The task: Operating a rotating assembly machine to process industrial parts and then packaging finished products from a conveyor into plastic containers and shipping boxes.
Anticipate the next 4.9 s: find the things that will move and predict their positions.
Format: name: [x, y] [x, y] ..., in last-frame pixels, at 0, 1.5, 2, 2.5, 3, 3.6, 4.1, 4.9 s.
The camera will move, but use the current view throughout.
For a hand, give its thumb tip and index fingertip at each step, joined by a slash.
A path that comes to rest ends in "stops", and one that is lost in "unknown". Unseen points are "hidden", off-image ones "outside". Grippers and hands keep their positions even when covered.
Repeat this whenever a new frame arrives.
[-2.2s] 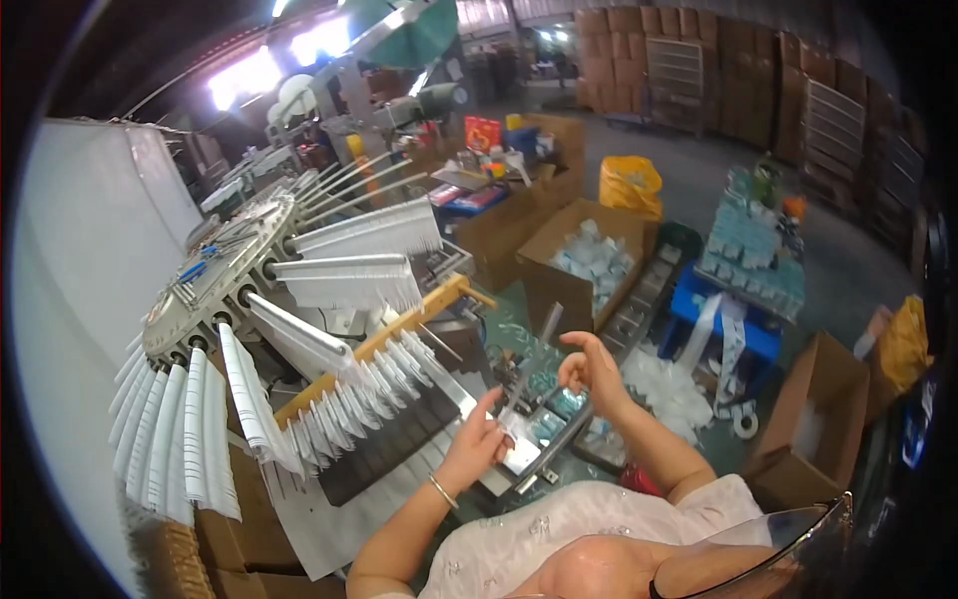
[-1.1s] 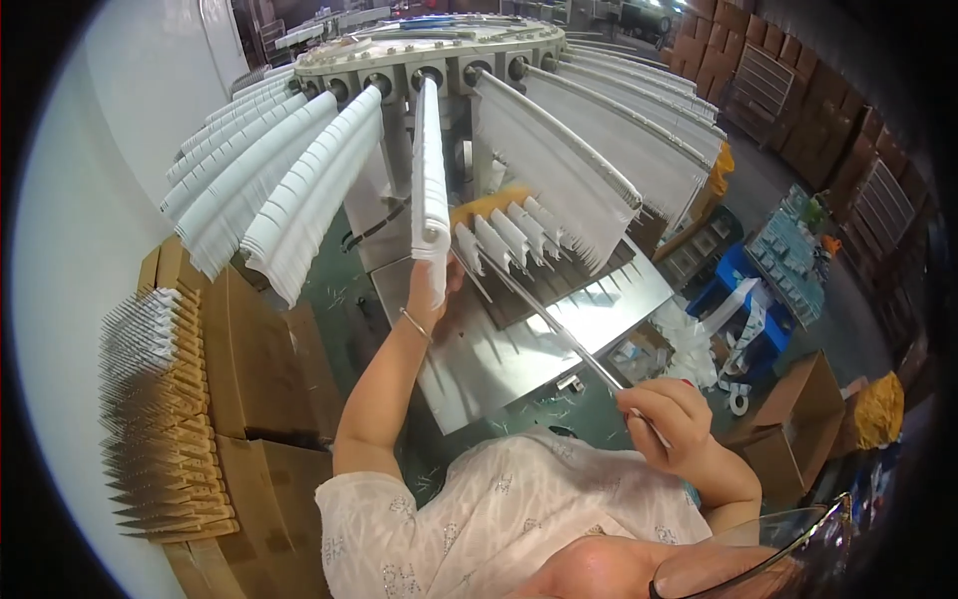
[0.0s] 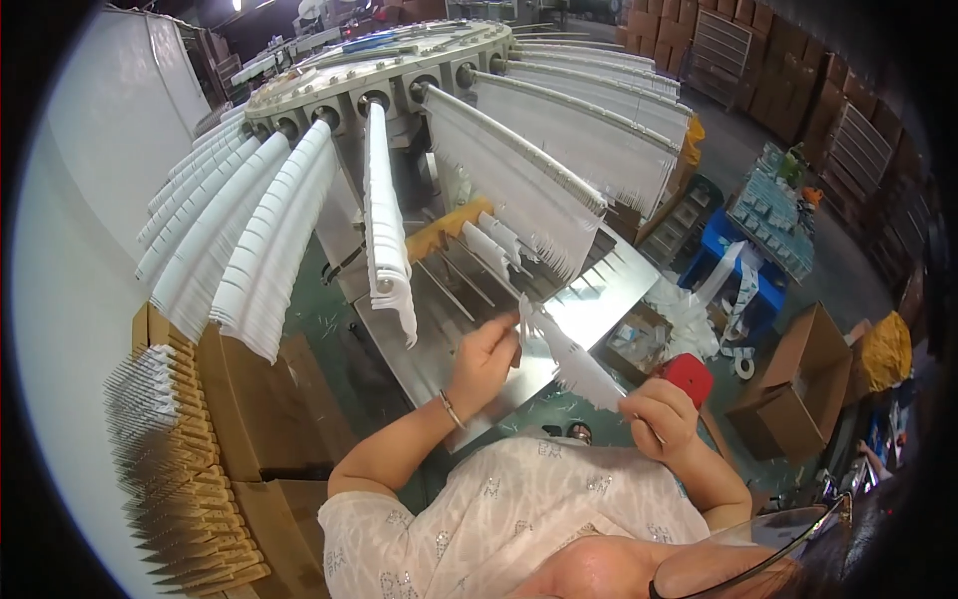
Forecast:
thin metal rod: [581, 367] [699, 291] [702, 164] [713, 181] [736, 195] [725, 203] [702, 149] [665, 107]
bunch of white strips: [572, 364] [673, 314] [669, 173] [681, 196] [717, 207] [697, 234] [666, 176] [619, 146]
left hand: [515, 332]/[524, 316] [640, 322]/[634, 344] [722, 223]/[727, 228] [720, 238]/[710, 234] [659, 245]/[655, 226] [665, 174]/[667, 175] [654, 142]/[652, 139] [625, 103]/[622, 102]
right hand: [640, 409]/[631, 399] [751, 242]/[743, 237] [721, 241]/[724, 231] [754, 227]/[751, 223] [782, 240]/[781, 234] [777, 214]/[775, 211] [739, 141]/[733, 139] [697, 101]/[694, 105]

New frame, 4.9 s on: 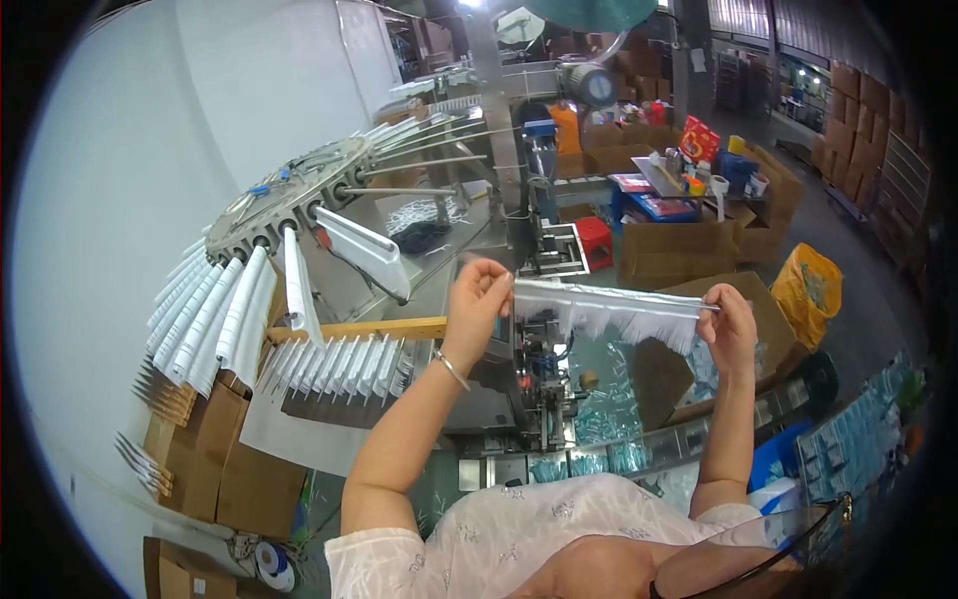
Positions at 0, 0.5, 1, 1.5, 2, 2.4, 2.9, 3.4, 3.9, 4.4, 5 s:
thin metal rod: [614, 294] [557, 206] [429, 193] [448, 188] [451, 189] [451, 190] [448, 189] [453, 189] [473, 190] [627, 218] [407, 402]
bunch of white strips: [611, 314] [551, 229] [419, 211] [417, 208] stops
left hand: [509, 276]/[509, 274] [445, 216]/[441, 179] [464, 432]/[479, 418] [372, 461]/[375, 454] [377, 462]/[379, 456] [376, 459]/[379, 454] [374, 459]/[378, 453] [375, 459]/[378, 453] [372, 456]/[376, 453] [363, 454]/[365, 449] [368, 441]/[366, 406]
right hand: [728, 290]/[715, 297] [690, 215]/[664, 210] [522, 182]/[509, 186] [549, 167]/[531, 192] [559, 171]/[537, 194] [564, 173]/[542, 198] [559, 174]/[537, 196] [562, 174]/[540, 197] [592, 175]/[563, 197] [762, 238]/[737, 255] [517, 274]/[487, 284]

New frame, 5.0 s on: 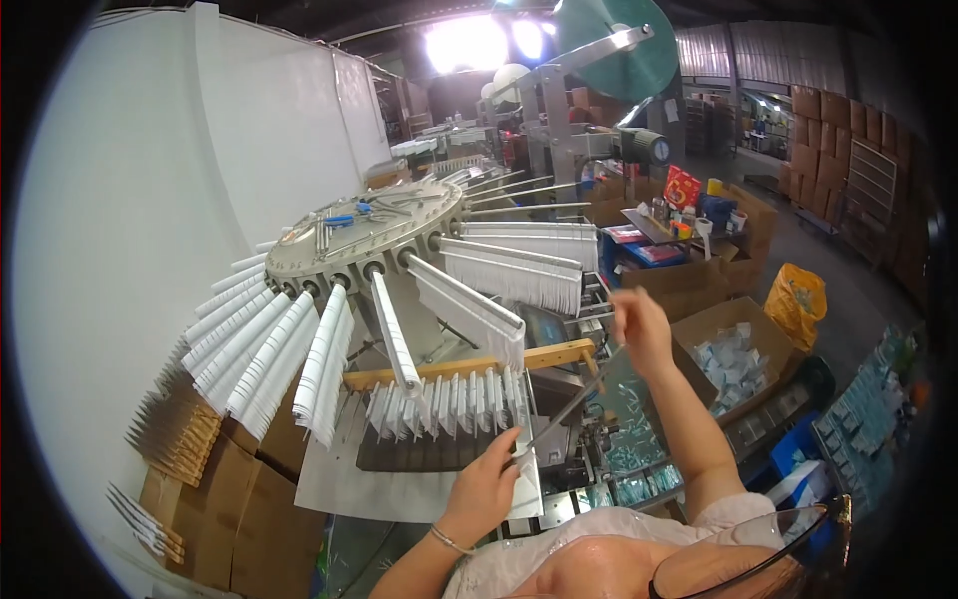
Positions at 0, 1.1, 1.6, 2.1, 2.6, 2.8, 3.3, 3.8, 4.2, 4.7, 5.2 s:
thin metal rod: [560, 416] [568, 414] [596, 405] [629, 423] [503, 465] [437, 502] [365, 491] [386, 505] [382, 483] [404, 494] [444, 513]
bunch of white strips: [380, 410] [380, 410] [380, 410] [380, 410] [380, 410] [380, 410] [388, 457] [399, 507] [404, 453] [429, 494] [467, 525]
left hand: [515, 468]/[517, 430] [517, 478]/[515, 444] [546, 464]/[546, 428] [567, 475]/[580, 438] [478, 518]/[510, 474] [401, 518]/[424, 513] [418, 382]/[422, 389] [395, 423]/[413, 425] [410, 395]/[423, 404] [428, 425]/[428, 391] [421, 473]/[428, 437]
right hand: [644, 291]/[615, 303] [628, 260]/[623, 270] [646, 384]/[648, 389] [656, 474]/[660, 471] [461, 555]/[460, 551] [431, 592]/[426, 583] [372, 557]/[358, 540] [391, 578]/[378, 563] [394, 551]/[381, 536] [413, 563]/[403, 550] outside

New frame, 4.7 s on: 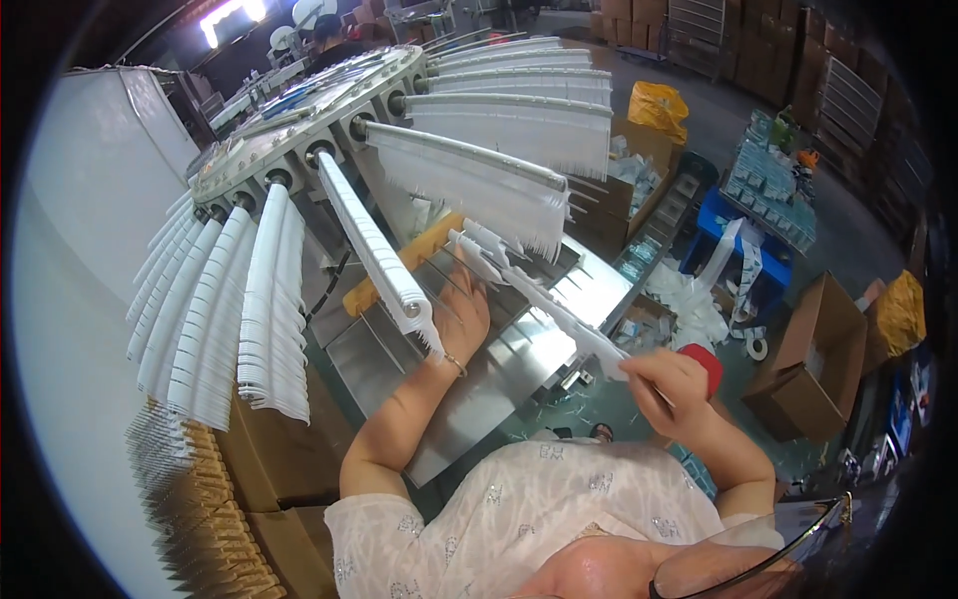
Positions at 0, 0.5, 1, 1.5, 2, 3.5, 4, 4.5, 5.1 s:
thin metal rod: [572, 322] [593, 328] [670, 286] [672, 168] [698, 179] [694, 148] [664, 127] [623, 80] [548, 46]
bunch of white strips: [566, 322] [595, 342] [668, 293] [661, 169] [698, 182] [689, 164] [661, 141] [619, 96] [536, 63]
left hand: [483, 283]/[464, 247] [519, 329]/[510, 279] [601, 326]/[591, 333] [678, 230]/[684, 238] [667, 161]/[672, 150] [625, 140]/[622, 135] [599, 130]/[597, 127] [562, 76]/[557, 72] [626, 123]/[625, 94]
right hand: [640, 375]/[631, 364] [701, 372]/[694, 369] [735, 245]/[732, 240] [695, 256]/[697, 245] [759, 214]/[757, 212] [754, 141]/[747, 142] [713, 110]/[709, 110] [677, 77]/[668, 79] [593, 37]/[582, 40]

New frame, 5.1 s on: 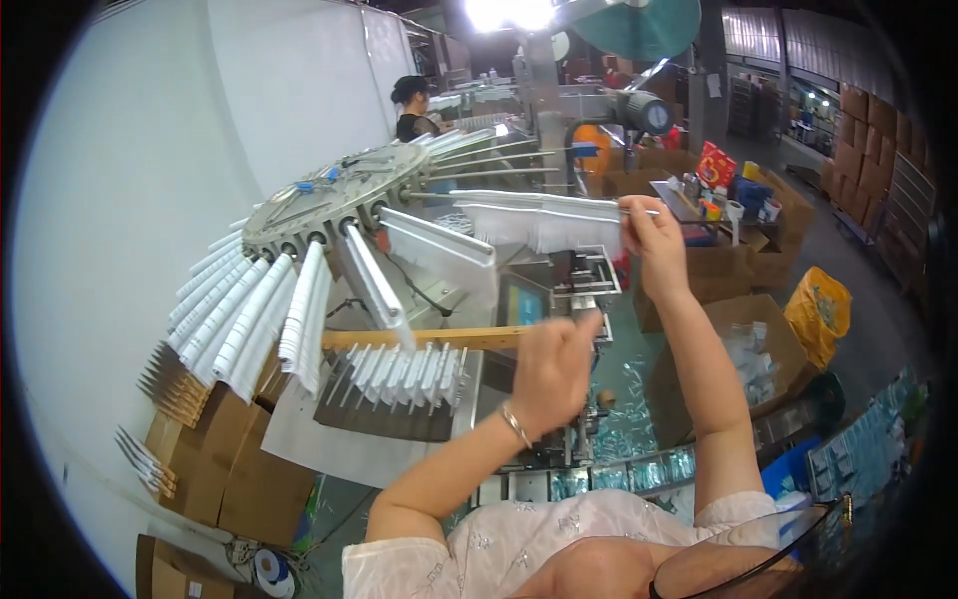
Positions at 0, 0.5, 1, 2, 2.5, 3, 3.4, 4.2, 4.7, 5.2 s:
thin metal rod: [554, 202] [506, 201] [514, 202] [636, 222] [609, 448] [506, 462] [350, 476] [335, 474] [354, 488] [404, 499]
bunch of white strips: [542, 220] [493, 219] [494, 217] [478, 208] [478, 208] [478, 208] hidden hidden hidden hidden
bunch of white strips: hidden [361, 369] [361, 369] [361, 369] [361, 369] [361, 369] [361, 369] [372, 447] [382, 490] [442, 518]
left hand: [583, 352]/[595, 315] [434, 460]/[439, 454] [439, 470]/[442, 466] [439, 474]/[441, 473] [537, 456]/[556, 441] [495, 478]/[527, 440] [371, 414]/[383, 401] [395, 344]/[409, 357] [403, 359]/[411, 365] [395, 415]/[410, 421]
right hand: [639, 202]/[624, 203] [622, 190]/[598, 206] [618, 192]/[600, 215] [725, 220]/[706, 233] [717, 411]/[689, 435] [446, 537]/[445, 522] [345, 544]/[335, 533] [332, 531]/[322, 518] [348, 548]/[340, 539] [412, 592]/[418, 581]

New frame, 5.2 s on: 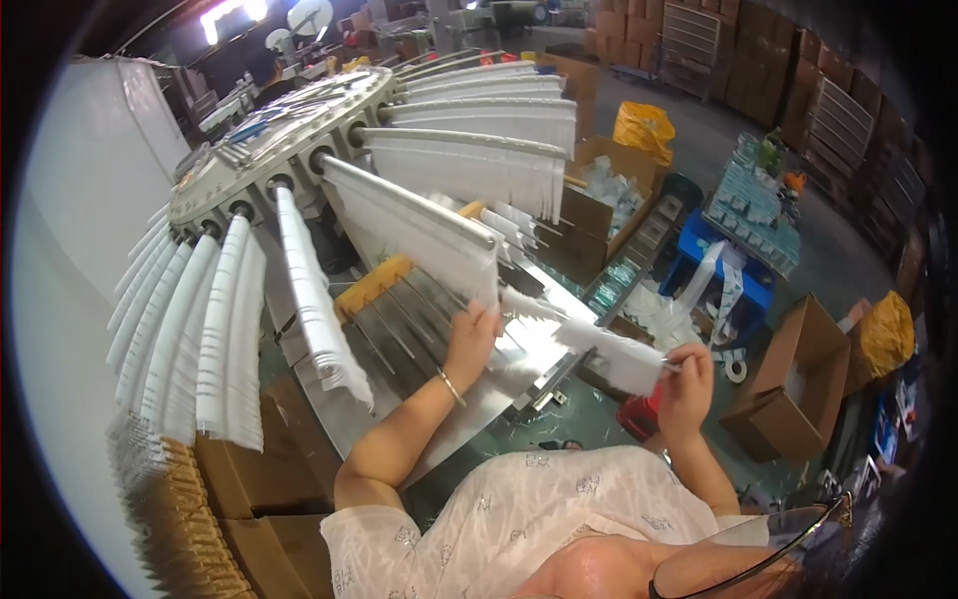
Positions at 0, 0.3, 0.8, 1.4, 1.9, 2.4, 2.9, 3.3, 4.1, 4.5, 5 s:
thin metal rod: [591, 332] [634, 339] [635, 202] [620, 147] [618, 137] [591, 104] [536, 57] [504, 56] [452, 73] stops
bunch of white strips: [599, 347] [638, 346] [628, 208] [604, 167] [596, 162] [568, 138] [489, 92] [453, 96] [407, 114] stops
left hand: [492, 304]/[502, 302] [546, 329]/[537, 355] [621, 257]/[629, 270] [569, 136]/[566, 123] [566, 141]/[563, 137] [536, 107]/[530, 106] [483, 67]/[481, 50] [539, 90]/[531, 66] [568, 268]/[567, 257] [567, 278]/[565, 269] [570, 281]/[568, 273]
right hand: [691, 356]/[680, 350] [731, 319]/[727, 312] [649, 283]/[653, 279] [677, 154]/[674, 153] [659, 124]/[656, 126] [637, 92]/[630, 94] [580, 57]/[570, 56] [545, 45]/[536, 49] [504, 47]/[498, 65] [506, 47]/[499, 64] [515, 44]/[507, 59]

